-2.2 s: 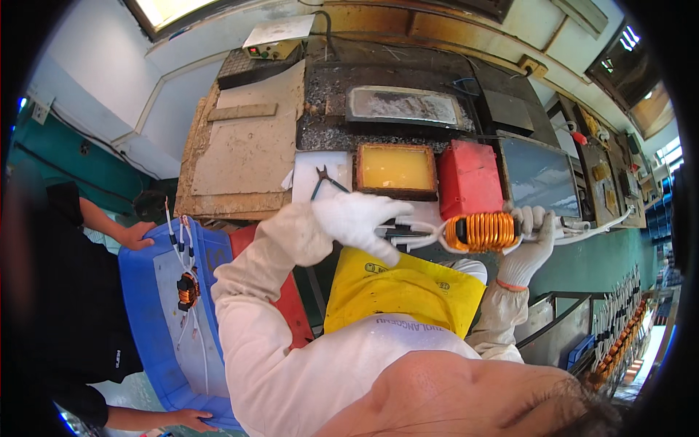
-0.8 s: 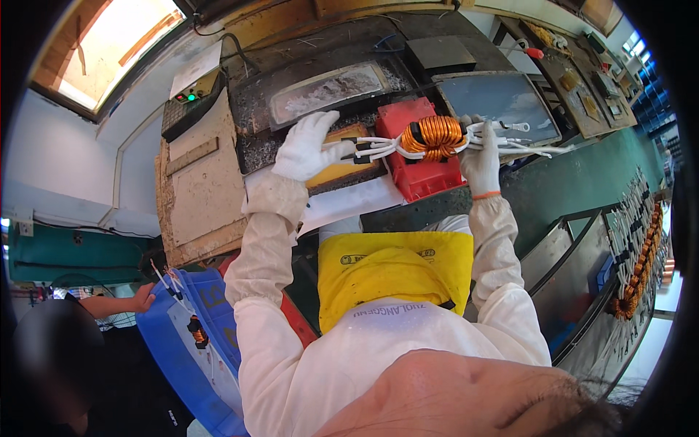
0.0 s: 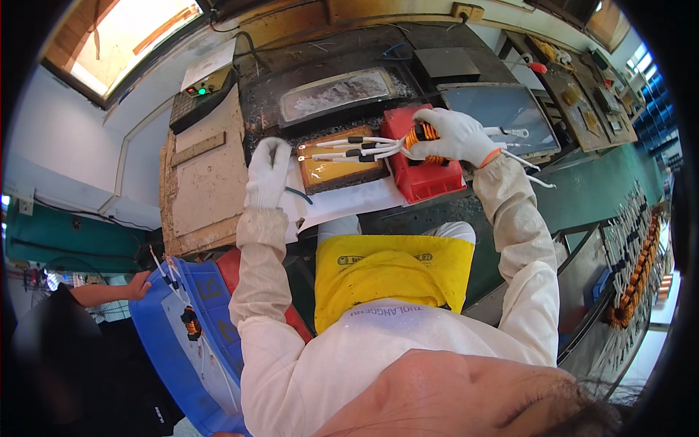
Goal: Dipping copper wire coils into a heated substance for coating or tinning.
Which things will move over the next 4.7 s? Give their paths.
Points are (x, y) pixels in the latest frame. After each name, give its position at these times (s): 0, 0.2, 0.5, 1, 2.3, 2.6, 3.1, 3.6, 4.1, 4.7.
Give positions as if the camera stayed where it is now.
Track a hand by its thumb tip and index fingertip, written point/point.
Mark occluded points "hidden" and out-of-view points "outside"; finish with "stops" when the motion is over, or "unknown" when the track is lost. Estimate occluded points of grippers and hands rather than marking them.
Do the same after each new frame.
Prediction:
left hand: (287, 147)/(286, 146) (299, 178)/(303, 181) (311, 158)/(308, 144) (312, 129)/(310, 121) (309, 144)/(308, 142) (368, 144)/(367, 130) (403, 147)/(399, 143) stops
right hand: (417, 145)/(424, 117) (417, 156)/(424, 125) (436, 150)/(428, 117) (447, 147)/(445, 113) (438, 147)/(431, 112) (436, 145)/(428, 108) (451, 149)/(433, 117) (447, 147)/(424, 115) (444, 146)/(421, 115) (446, 146)/(427, 115)

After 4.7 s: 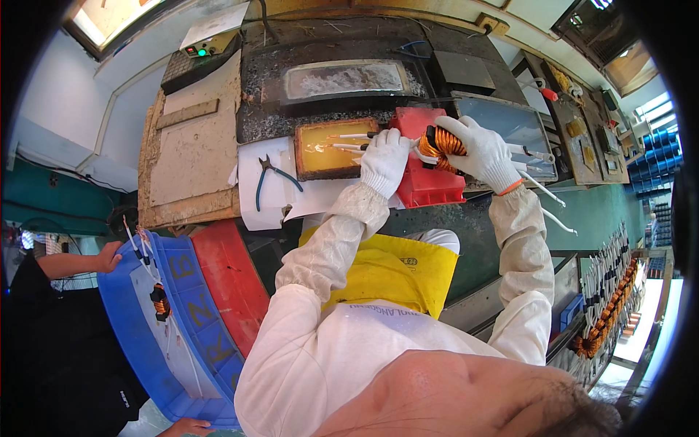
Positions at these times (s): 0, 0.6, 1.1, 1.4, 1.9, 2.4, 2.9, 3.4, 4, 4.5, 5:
copper wire coil with white leads: (442, 146) (446, 150) (447, 145) (447, 141) (437, 120) (432, 118) (431, 118) (432, 117) (432, 116) (428, 115) (427, 113)
left hand: (406, 150)/(403, 145) (389, 162)/(389, 156) (412, 144)/(412, 135) (415, 132)/(416, 123) (407, 106)/(407, 102) (410, 102)/(411, 99) (408, 101)/(411, 96) (412, 101)/(414, 99) (410, 100)/(411, 99) (405, 100)/(408, 96) (403, 99)/(406, 95)
right hand: (455, 157)/(443, 122) (456, 161)/(453, 126) (455, 159)/(454, 123) (450, 157)/(452, 121) (437, 133)/(449, 95) (437, 133)/(446, 99) (436, 128)/(442, 94) (438, 126)/(443, 92) (436, 124)/(442, 90) stops

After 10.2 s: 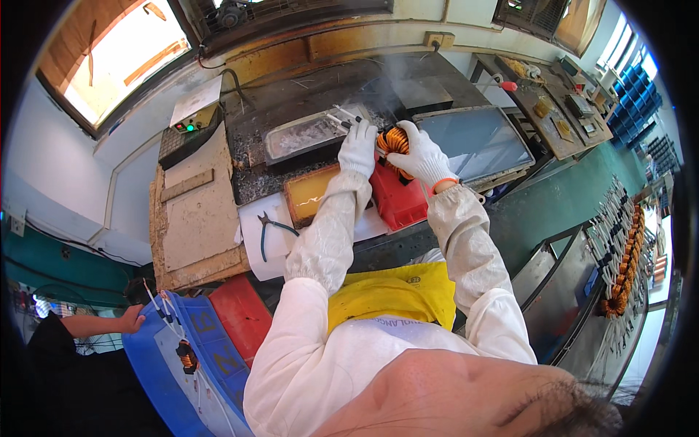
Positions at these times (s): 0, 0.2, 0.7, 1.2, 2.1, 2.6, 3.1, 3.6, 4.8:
copper wire coil with white leads: (394, 144) (394, 144) (408, 145) (409, 150) (407, 153) (404, 153) (411, 155) (400, 153) (408, 156)
left hand: (371, 143)/(374, 134) (381, 175)/(381, 158) (392, 194)/(397, 187) (391, 195)/(394, 187) (383, 171)/(387, 159) (388, 121)/(397, 105) (401, 160)/(380, 145) (394, 154)/(374, 138) (400, 158)/(379, 142)
right hand: (393, 157)/(404, 126) (395, 157)/(406, 129) (404, 159)/(426, 138) (402, 164)/(428, 144) (403, 168)/(429, 149) (403, 168)/(428, 150) (403, 171)/(429, 149) (459, 196)/(460, 186) (430, 182)/(446, 162)

